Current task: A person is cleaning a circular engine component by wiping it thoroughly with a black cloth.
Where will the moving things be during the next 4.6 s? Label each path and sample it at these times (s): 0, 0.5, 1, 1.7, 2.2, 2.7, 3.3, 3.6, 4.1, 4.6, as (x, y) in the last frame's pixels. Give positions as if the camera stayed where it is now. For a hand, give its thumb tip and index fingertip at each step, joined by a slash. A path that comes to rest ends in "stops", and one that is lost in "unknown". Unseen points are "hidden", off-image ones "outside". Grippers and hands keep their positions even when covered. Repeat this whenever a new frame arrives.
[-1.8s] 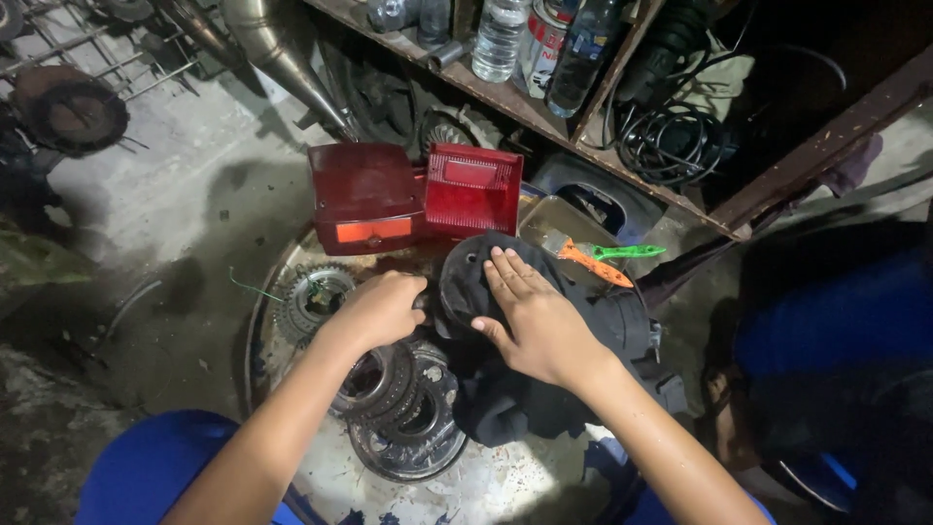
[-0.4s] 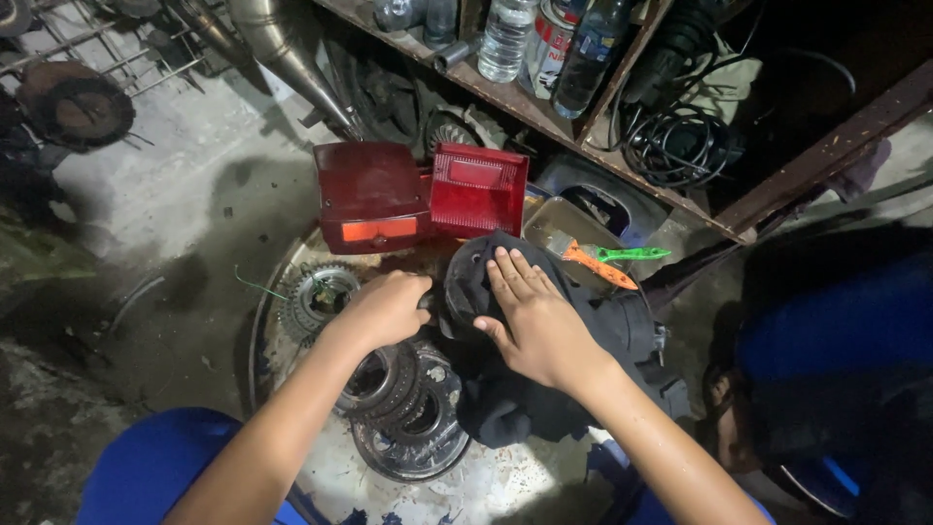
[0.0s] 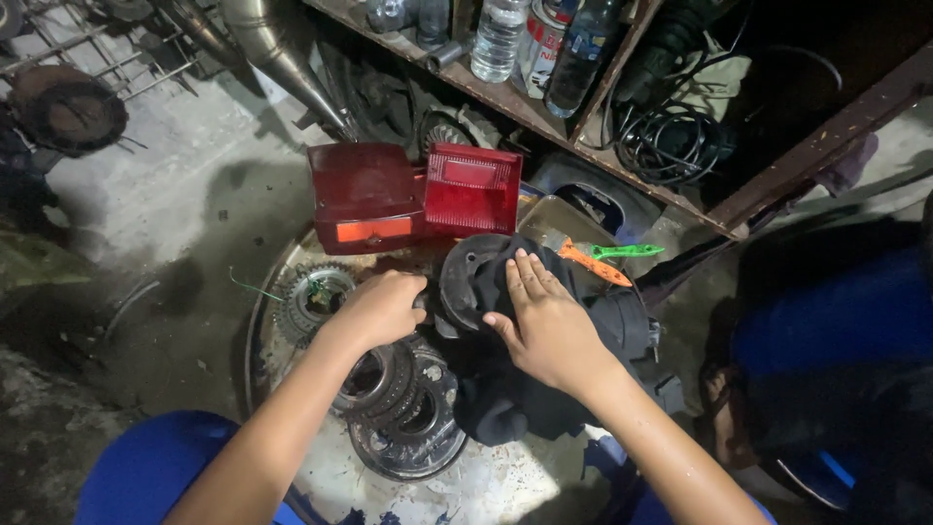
right hand: (485, 317)/(510, 265) (467, 298)/(492, 247) (470, 313)/(487, 258) (475, 292)/(503, 248) (453, 307)/(475, 251) (470, 313)/(491, 265) (459, 295)/(486, 246) (451, 309)/(469, 252) (473, 317)/(493, 266) (464, 301)/(485, 246)

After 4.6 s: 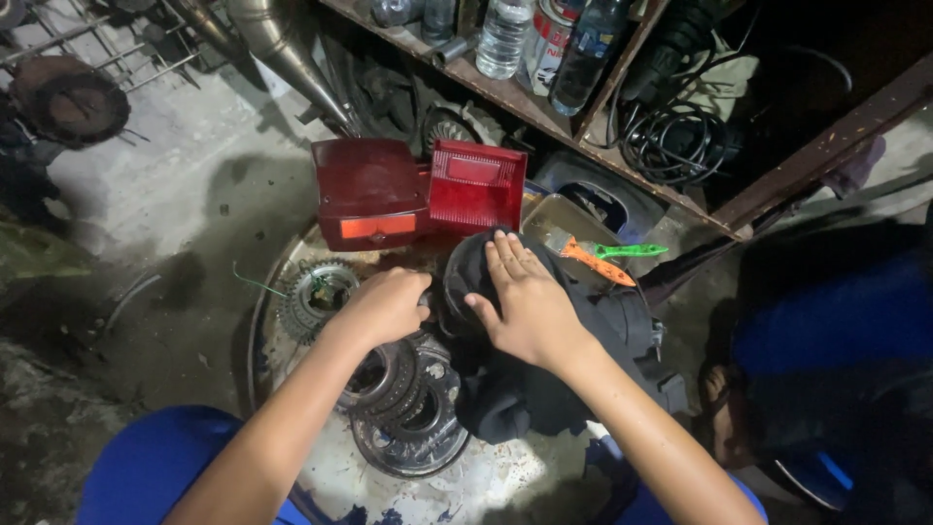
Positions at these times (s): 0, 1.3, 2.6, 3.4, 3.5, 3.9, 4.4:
right hand: (469, 298)/(490, 244) (478, 300)/(495, 247) (472, 308)/(490, 255) (439, 335)/(452, 269) (443, 342)/(455, 274) (440, 336)/(453, 271) (458, 298)/(472, 245)

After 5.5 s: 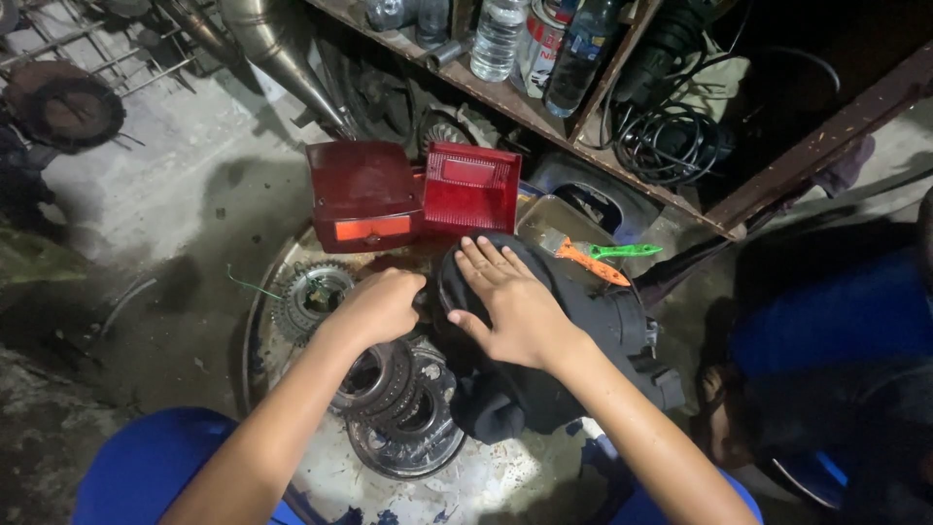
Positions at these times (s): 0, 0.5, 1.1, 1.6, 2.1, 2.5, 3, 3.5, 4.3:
right hand: (450, 318)/(460, 256) (446, 326)/(456, 262) (460, 295)/(477, 244) (474, 293)/(489, 245) (445, 310)/(459, 251) (445, 316)/(458, 255) (459, 290)/(470, 243) (486, 297)/(497, 250) (457, 315)/(466, 254)

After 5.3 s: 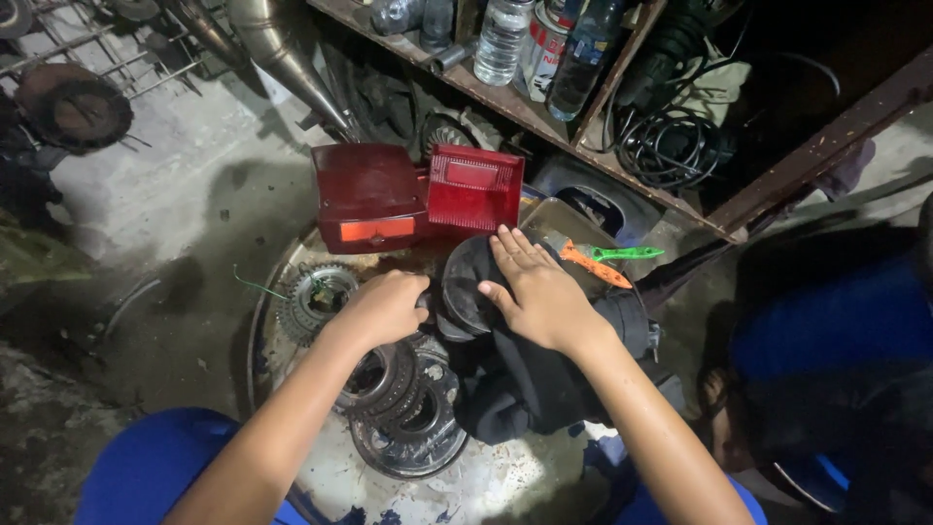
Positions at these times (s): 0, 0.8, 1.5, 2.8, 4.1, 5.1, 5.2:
right hand: (481, 286)/(493, 241) (464, 292)/(481, 238) (462, 320)/(474, 255) (473, 296)/(488, 242) (466, 294)/(475, 243) (466, 296)/(478, 244) (460, 302)/(473, 247)

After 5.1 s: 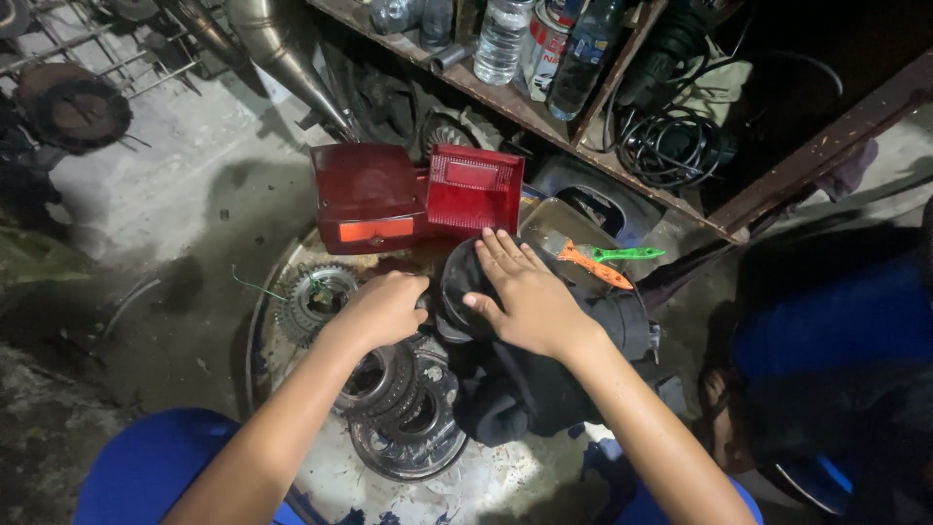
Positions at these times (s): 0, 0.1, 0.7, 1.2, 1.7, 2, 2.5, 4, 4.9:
right hand: (466, 298)/(478, 245) (460, 304)/(473, 248) (475, 310)/(477, 265) (474, 293)/(482, 248) (489, 301)/(502, 255) (480, 295)/(496, 246) (470, 313)/(479, 256) (478, 297)/(494, 247) (464, 317)/(476, 259)

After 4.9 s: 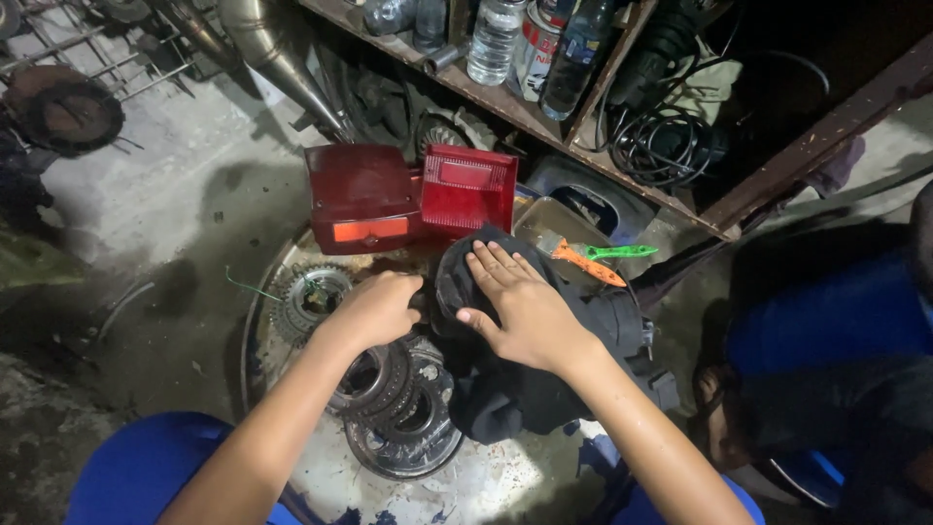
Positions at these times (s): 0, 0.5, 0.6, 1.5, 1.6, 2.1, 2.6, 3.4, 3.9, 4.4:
right hand: (458, 315)/(470, 257) (464, 285)/(473, 241) (467, 285)/(477, 241) (453, 297)/(474, 241) (452, 302)/(470, 244) (456, 311)/(469, 254) (466, 289)/(477, 242) (464, 294)/(481, 242) (462, 325)/(471, 262) (463, 318)/(473, 256)

